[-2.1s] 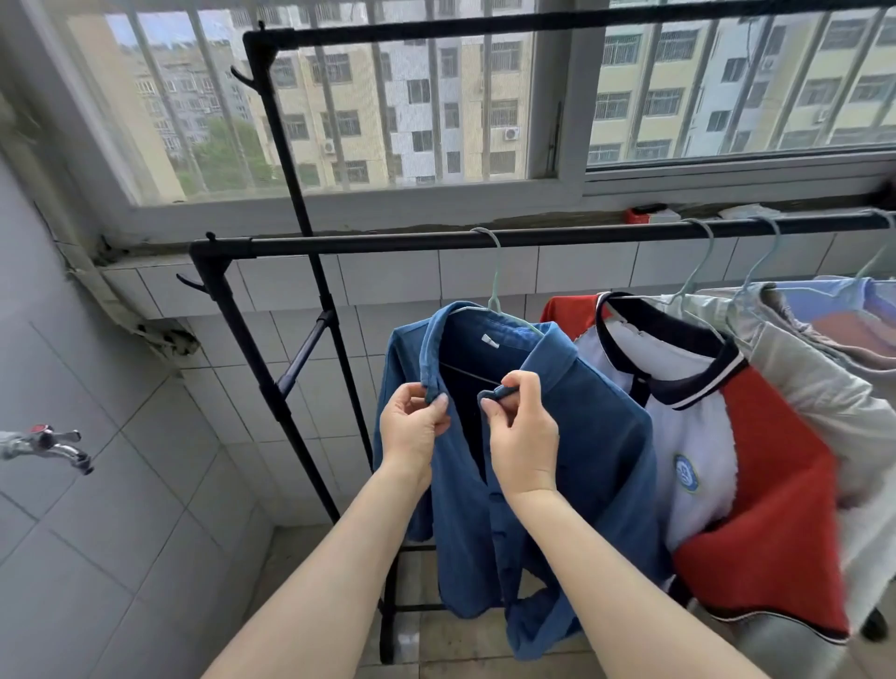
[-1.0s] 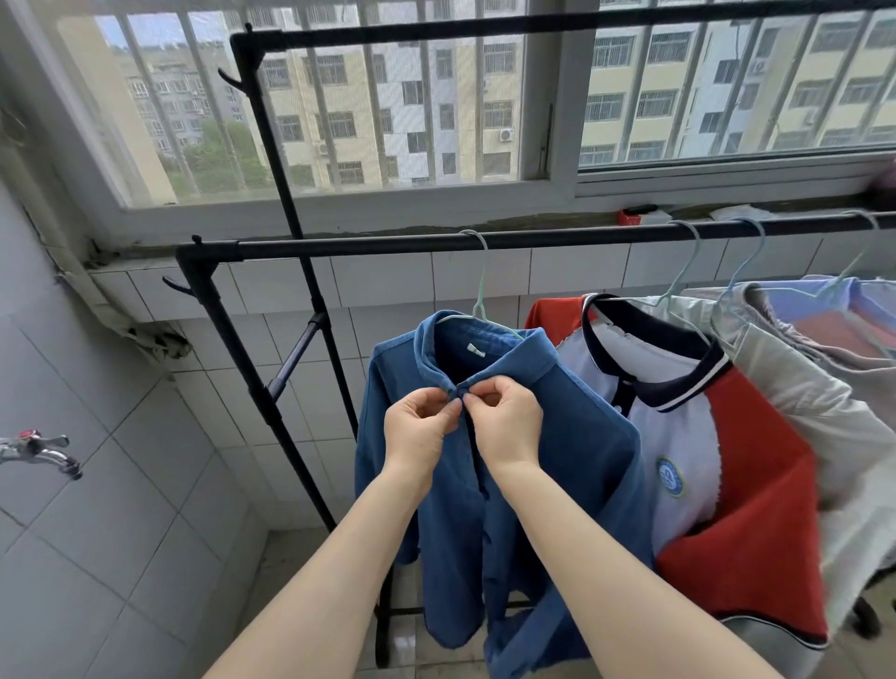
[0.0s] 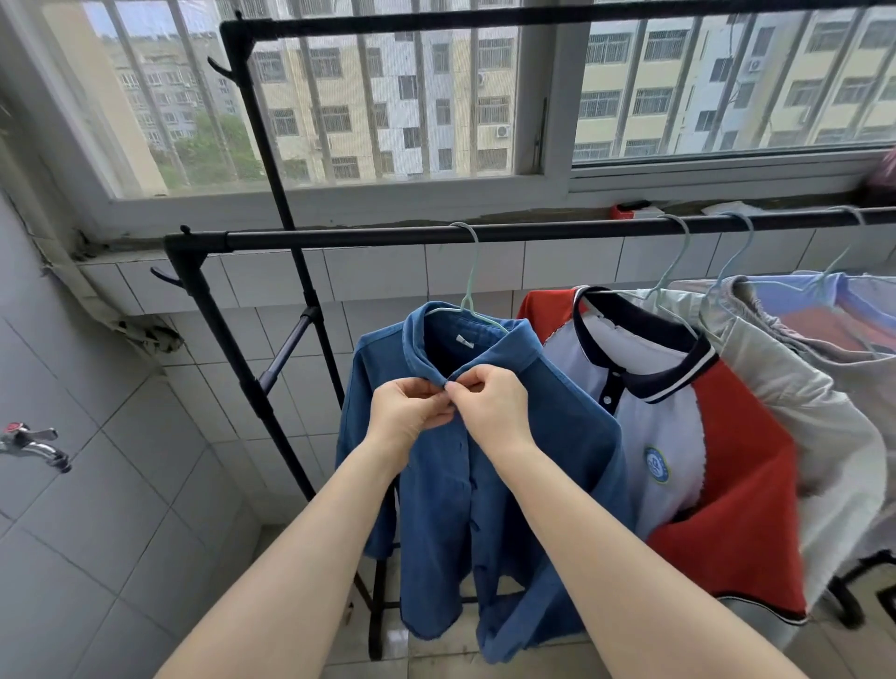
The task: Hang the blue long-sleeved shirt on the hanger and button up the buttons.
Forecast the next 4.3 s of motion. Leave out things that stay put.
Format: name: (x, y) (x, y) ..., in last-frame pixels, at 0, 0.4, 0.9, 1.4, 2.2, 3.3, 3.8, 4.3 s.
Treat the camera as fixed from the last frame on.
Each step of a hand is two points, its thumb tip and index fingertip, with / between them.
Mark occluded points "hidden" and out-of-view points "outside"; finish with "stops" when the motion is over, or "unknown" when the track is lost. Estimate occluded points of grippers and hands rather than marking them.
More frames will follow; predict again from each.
blue long-sleeved shirt: (476, 473) (474, 474) (469, 469) (472, 473) (501, 472) (487, 454) (473, 473) (472, 472)
left hand: (455, 395)/(451, 392) (454, 394)/(454, 397) (462, 393)/(456, 396) (446, 391)/(448, 394) (434, 380)/(439, 368) (448, 384)/(445, 393) (451, 391)/(443, 386) (452, 391)/(447, 403)
right hand: (451, 383)/(452, 389) (454, 378)/(461, 388) (460, 377)/(464, 385) (462, 385)/(459, 377) (482, 379)/(481, 383) (484, 413)/(475, 400) (469, 379)/(470, 377) (474, 362)/(482, 378)

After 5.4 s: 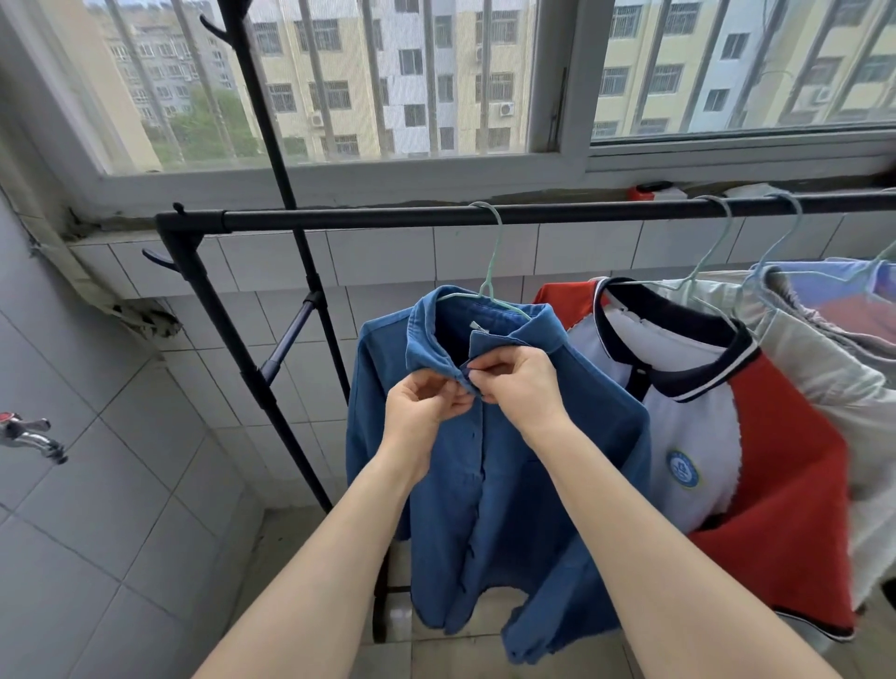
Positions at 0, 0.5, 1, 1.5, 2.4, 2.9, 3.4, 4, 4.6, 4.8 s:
blue long-sleeved shirt: (497, 465) (499, 469) (497, 459) (493, 461) (511, 450) (516, 455) (495, 465) stops
left hand: (458, 385)/(461, 382) (478, 392)/(476, 383) (475, 384)/(476, 381) (467, 386)/(471, 382) (472, 403)/(472, 372) (482, 404)/(487, 394) (463, 434)/(475, 421) (456, 436)/(465, 440) (464, 455)/(464, 459) (463, 452)/(462, 456)
right hand: (473, 377)/(470, 369) (470, 372)/(473, 373) (490, 379)/(483, 374) (483, 387)/(483, 385) (516, 371)/(506, 382) (524, 391)/(515, 387) (493, 431)/(485, 431) (500, 440)/(489, 425) (495, 455)/(494, 454) (494, 448)/(489, 445)

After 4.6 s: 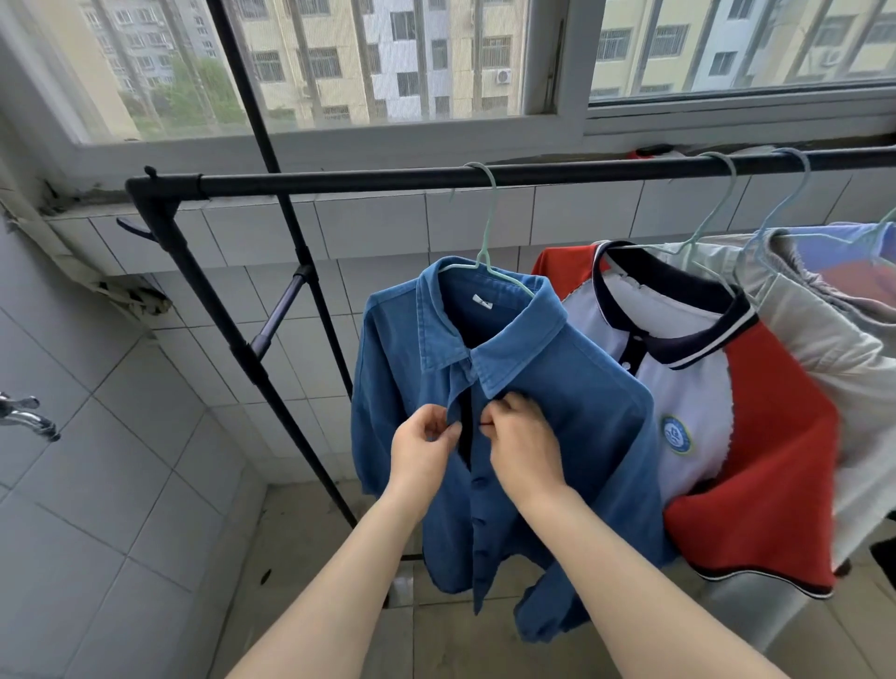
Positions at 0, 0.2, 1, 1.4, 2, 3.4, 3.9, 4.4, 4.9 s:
blue long-sleeved shirt: (483, 441) (487, 437) (492, 441) (498, 443) (500, 438) (518, 427) (510, 428) (513, 427) (504, 431)
left hand: (457, 427)/(457, 430) (456, 424)/(455, 428) (458, 434)/(461, 417) (468, 434)/(464, 428) (476, 423)/(471, 426) (467, 476)/(476, 465) (459, 480)/(469, 468) (456, 483)/(469, 475) (445, 491)/(448, 482)
right hand: (488, 426)/(488, 425) (487, 419)/(482, 417) (477, 424)/(473, 419) (485, 424)/(473, 414) (485, 413)/(488, 416) (494, 471)/(482, 459) (493, 476)/(483, 445) (497, 463)/(483, 447) (475, 493)/(477, 496)

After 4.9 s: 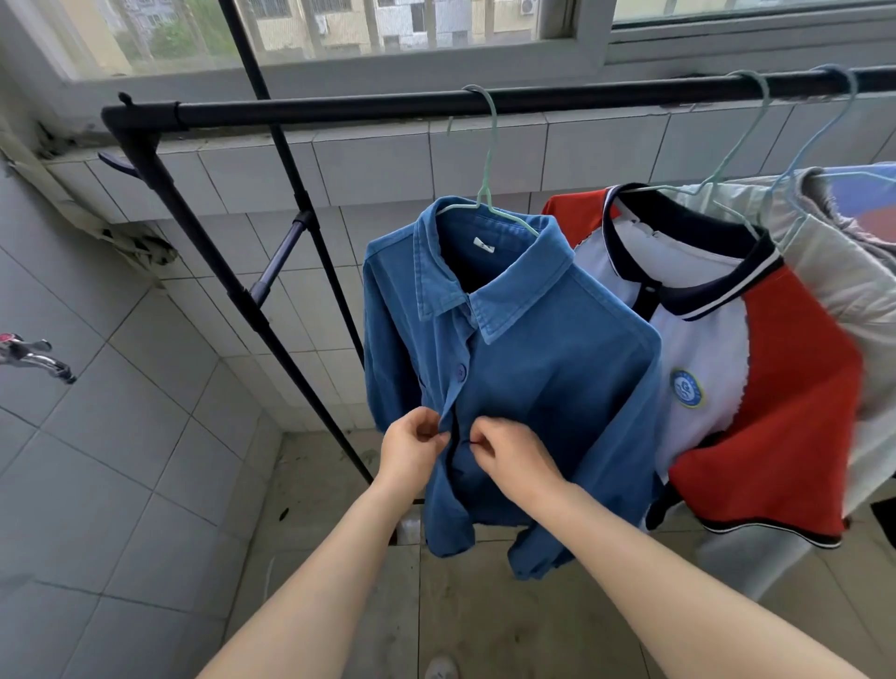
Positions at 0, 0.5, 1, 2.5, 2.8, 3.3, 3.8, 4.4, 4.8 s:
blue long-sleeved shirt: (504, 381) (509, 383) (512, 382) (527, 365) (522, 356) (530, 352) (533, 357) (527, 385) (523, 415)
left hand: (444, 437)/(447, 429) (452, 442)/(453, 442) (464, 440)/(467, 433) (489, 418)/(486, 418) (474, 440)/(469, 432) (470, 446)/(469, 444) (465, 424)/(459, 424) (465, 450)/(457, 455) (478, 481)/(478, 482)
right hand: (473, 440)/(475, 443) (490, 429)/(479, 425) (475, 434)/(474, 431) (499, 413)/(502, 404) (491, 417)/(487, 411) (475, 456)/(480, 449) (479, 423)/(494, 412) (490, 435)/(498, 441) (489, 483)/(482, 481)

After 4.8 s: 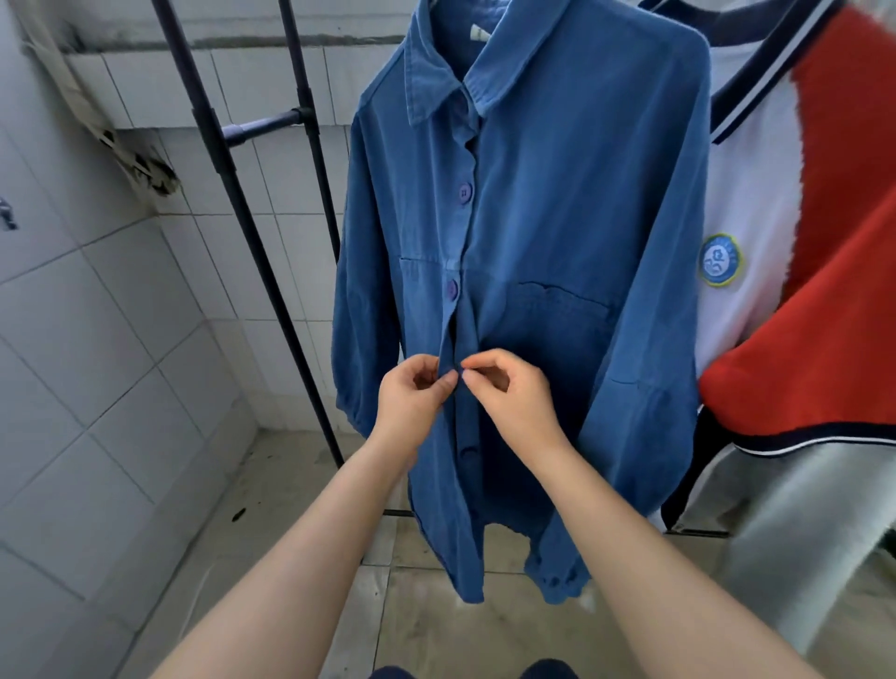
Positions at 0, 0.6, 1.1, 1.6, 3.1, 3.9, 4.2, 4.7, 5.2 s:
blue long-sleeved shirt: (518, 280) (540, 282) (538, 275) (539, 274) (542, 278) (543, 280) (537, 279) (544, 283) (546, 287)
left hand: (456, 373)/(456, 375) (459, 383)/(460, 383) (445, 386)/(459, 382) (467, 383)/(469, 375) (479, 430)/(482, 412) (463, 458)/(453, 456) (463, 464)/(461, 454) (458, 464)/(472, 460) (489, 465)/(492, 470)
right hand: (469, 373)/(460, 365) (477, 379)/(476, 377) (478, 372)/(477, 371) (486, 367)/(477, 366) (482, 373)/(486, 372) (494, 453)/(486, 448) (476, 458)/(480, 455) (486, 459)/(486, 454) (485, 447)/(494, 459)

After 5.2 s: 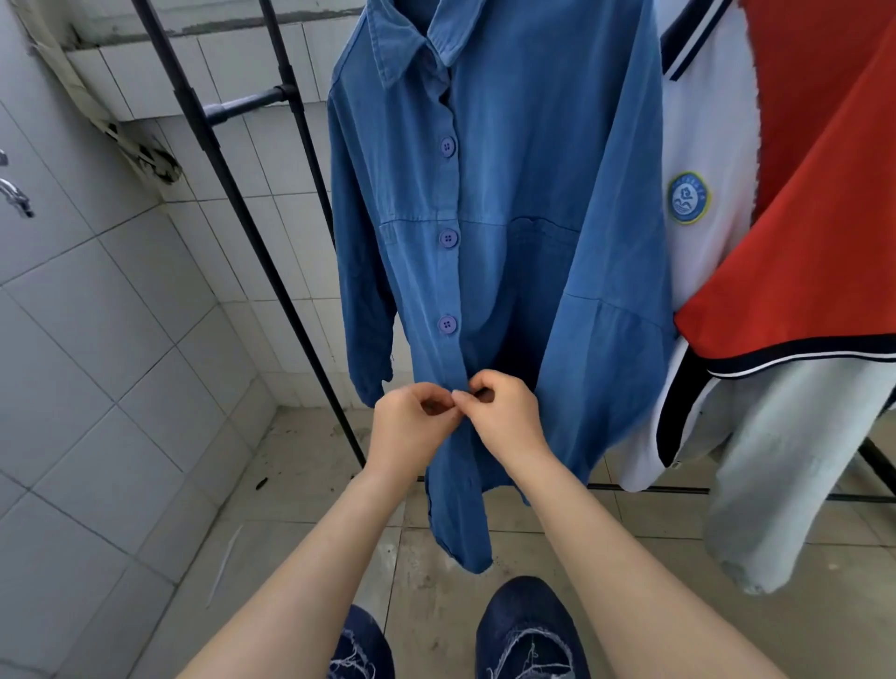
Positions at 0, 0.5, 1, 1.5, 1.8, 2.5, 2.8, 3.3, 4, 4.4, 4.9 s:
left hand: (458, 407)/(460, 411) (469, 414)/(459, 416) (452, 396)/(454, 412) (469, 439)/(473, 417) (460, 444)/(471, 439) (442, 430)/(455, 427) (456, 465)/(466, 450) (448, 473)/(446, 467) (452, 460)/(441, 449) (452, 472)/(454, 468) (464, 463)/(459, 467)
right hand: (453, 390)/(461, 401) (461, 385)/(471, 393) (464, 382)/(474, 390) (467, 382)/(472, 390) (464, 404)/(464, 409) (450, 459)/(455, 456) (457, 473)/(458, 466) (477, 465)/(472, 465) (464, 460)/(463, 459) (468, 461)/(469, 460) (459, 454)/(463, 459)

